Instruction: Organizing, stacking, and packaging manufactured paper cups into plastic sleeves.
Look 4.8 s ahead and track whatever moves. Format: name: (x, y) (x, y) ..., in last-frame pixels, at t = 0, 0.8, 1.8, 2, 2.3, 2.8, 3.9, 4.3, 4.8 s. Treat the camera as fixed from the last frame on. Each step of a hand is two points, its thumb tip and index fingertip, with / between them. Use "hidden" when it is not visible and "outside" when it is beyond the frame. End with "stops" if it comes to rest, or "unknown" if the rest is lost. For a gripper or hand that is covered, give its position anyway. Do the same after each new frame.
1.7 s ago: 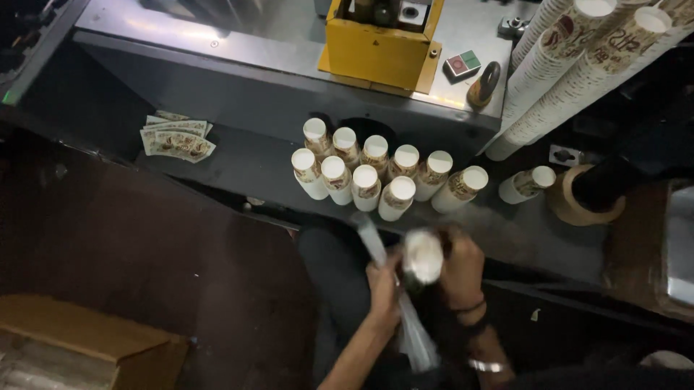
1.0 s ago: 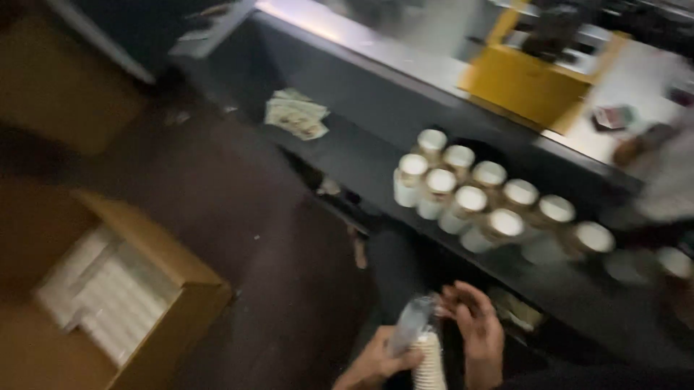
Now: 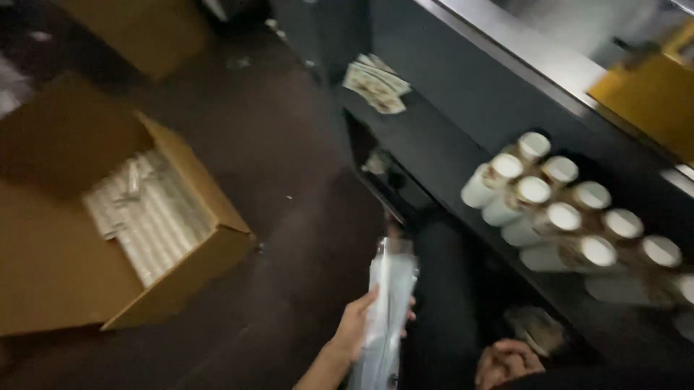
bundle of clear plastic sleeves: (387, 309) (482, 355) outside (499, 356) (602, 359) (493, 334) (240, 263) (442, 326) (423, 325)
stack of printed paper cups: (664, 290) (664, 290) (664, 290) (664, 290) (663, 300) (475, 366) hidden hidden hidden
clear plastic sleeve: hidden (526, 377) outside outside (640, 353) (473, 366) hidden hidden hidden
clear plastic sleeve: hidden hidden hidden hidden hidden hidden hidden (485, 339) outside
left hand: (371, 278)/(402, 286) outside/(497, 359) outside outside/(527, 383) (646, 329)/(648, 330) (522, 337)/(519, 344) (303, 309)/(308, 298) (455, 342)/(452, 295) (449, 321)/(452, 328)
right hand: (528, 373)/(521, 357) (556, 355)/(549, 354) outside/(474, 387) outside outside (542, 365)/(526, 358) (445, 317)/(443, 296) (459, 336)/(463, 323) (497, 351)/(487, 354)

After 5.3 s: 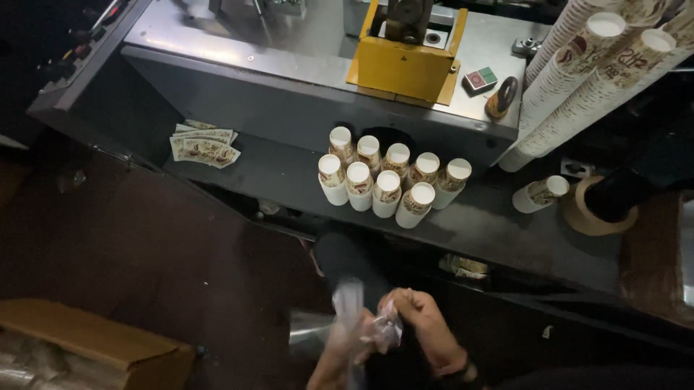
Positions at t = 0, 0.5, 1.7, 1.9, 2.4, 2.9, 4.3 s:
bundle of clear plastic sleeves: (349, 320) (391, 362) (384, 284) (359, 309) (338, 335) hidden (346, 315)
stack of printed paper cups: (415, 205) (415, 205) (379, 348) (378, 369) (370, 364) hidden hidden
clear plastic sleeve: (347, 329) (395, 378) (379, 348) (378, 369) (370, 364) hidden hidden
left hand: (362, 312)/(368, 318) (388, 367)/(388, 364) (399, 290)/(397, 290) (386, 329)/(383, 327) (357, 348)/(362, 330) unknown
right hand: (402, 288)/(399, 294) (394, 370)/(391, 362) (416, 331)/(400, 289) (383, 368)/(360, 347) (371, 327)/(363, 317) (405, 278)/(389, 273) (401, 288)/(395, 296)

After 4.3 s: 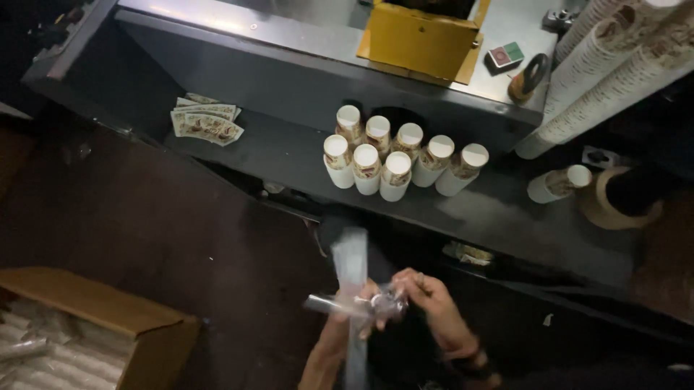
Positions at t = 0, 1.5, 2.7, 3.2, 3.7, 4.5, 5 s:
bundle of clear plastic sleeves: (354, 303) (367, 261) (343, 319) (347, 284) (352, 251) (396, 280) (279, 258)
stack of printed paper cups: (395, 175) (360, 337) (374, 350) hidden hidden hidden hidden
long stack of printed paper cups: hidden hidden hidden hidden outside outside (341, 322)
clear plastic sleeve: (358, 305) (360, 337) (373, 349) hidden hidden hidden hidden
left hand: (369, 286)/(377, 294) (378, 274)/(375, 273) (360, 355)/(358, 332) unknown
right hand: (411, 278)/(404, 286) (405, 298)/(382, 301) (393, 296)/(382, 299) (412, 294)/(407, 273) unknown

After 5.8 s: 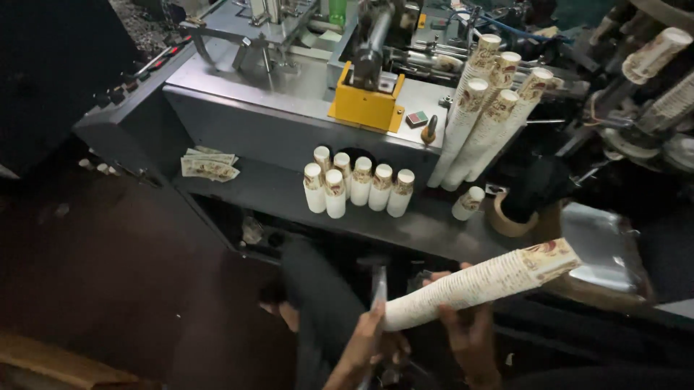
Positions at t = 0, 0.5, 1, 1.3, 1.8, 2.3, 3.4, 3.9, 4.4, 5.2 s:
long stack of printed paper cups: (483, 284) (507, 224) (458, 192) (446, 179) (444, 169) (456, 176) (461, 155) (464, 207) (459, 194) hidden
short stack of printed paper cups: (468, 204) (468, 204) (468, 204) (468, 204) (468, 204) (468, 204) hidden hidden hidden (478, 190)
left hand: (379, 296)/(403, 312) (385, 271)/(405, 284) (383, 279)/(394, 284) stops
right hand: (445, 299)/(468, 265) (410, 258)/(419, 241) (425, 210)/(444, 198) (418, 198)/(441, 177) (416, 194)/(435, 172) (419, 204)/(445, 182) (423, 187)/(439, 171) (450, 209)/(473, 188) (437, 204)/(456, 189) (467, 195)/(494, 179)

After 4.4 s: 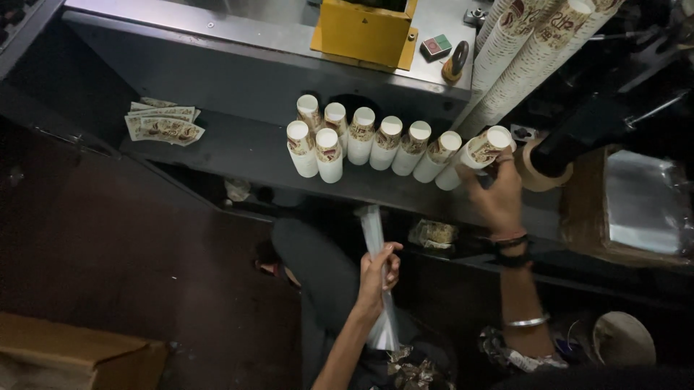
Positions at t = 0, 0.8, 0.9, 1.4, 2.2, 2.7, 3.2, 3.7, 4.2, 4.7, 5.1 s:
bundle of clear plastic sleeves: (377, 277) (376, 279) (377, 280) (379, 279) (380, 277) (380, 278) (380, 278) (379, 278) (381, 280) (403, 278) (377, 280)
short stack of printed paper cups: hidden (510, 144) (504, 149) (491, 180) (499, 186) stops
left hand: (389, 247)/(399, 250) (389, 248)/(399, 251) (389, 248)/(399, 250) (390, 247)/(401, 250) (392, 246)/(403, 249) (392, 247)/(400, 250) (392, 249)/(401, 252) (392, 248)/(400, 251) (393, 249)/(402, 251) (404, 273)/(403, 259) (401, 287)/(397, 275)
right hand: (458, 166)/(482, 143) (494, 150)/(530, 127) (483, 158)/(511, 136) (469, 190)/(492, 179) (504, 183)/(524, 168) (503, 185)/(531, 162) (507, 212)/(531, 197) (490, 210)/(506, 201) (512, 186)/(529, 167) (447, 255)/(459, 237) (403, 271)/(406, 281)

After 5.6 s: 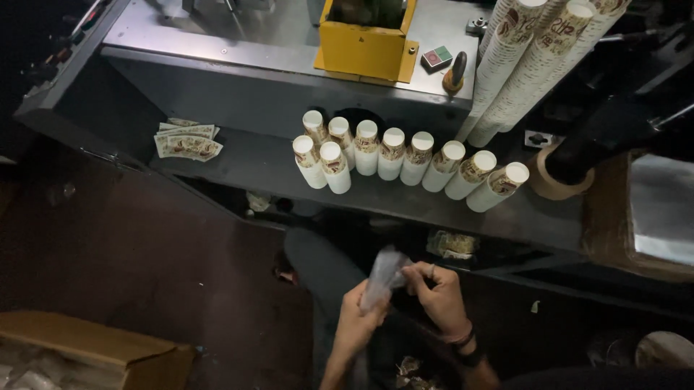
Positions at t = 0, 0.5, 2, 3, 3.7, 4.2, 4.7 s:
bundle of clear plastic sleeves: (378, 287) (355, 292) (380, 283) (427, 267) hidden hidden (246, 321)
short stack of printed paper cups: (497, 187) (497, 187) (497, 187) (468, 222) (352, 329) hidden hidden
clear plastic sleeve: hidden (398, 295) (415, 330) (467, 215) (350, 329) hidden hidden
left hand: (395, 301)/(390, 295) (359, 281)/(370, 291) (413, 311)/(408, 316) (440, 233)/(438, 238) unknown
right hand: (404, 270)/(404, 278) (428, 253)/(417, 252) (446, 309)/(440, 309) (465, 227)/(468, 212) (353, 318)/(342, 324) (344, 323)/(337, 316) (327, 330)/(318, 324)

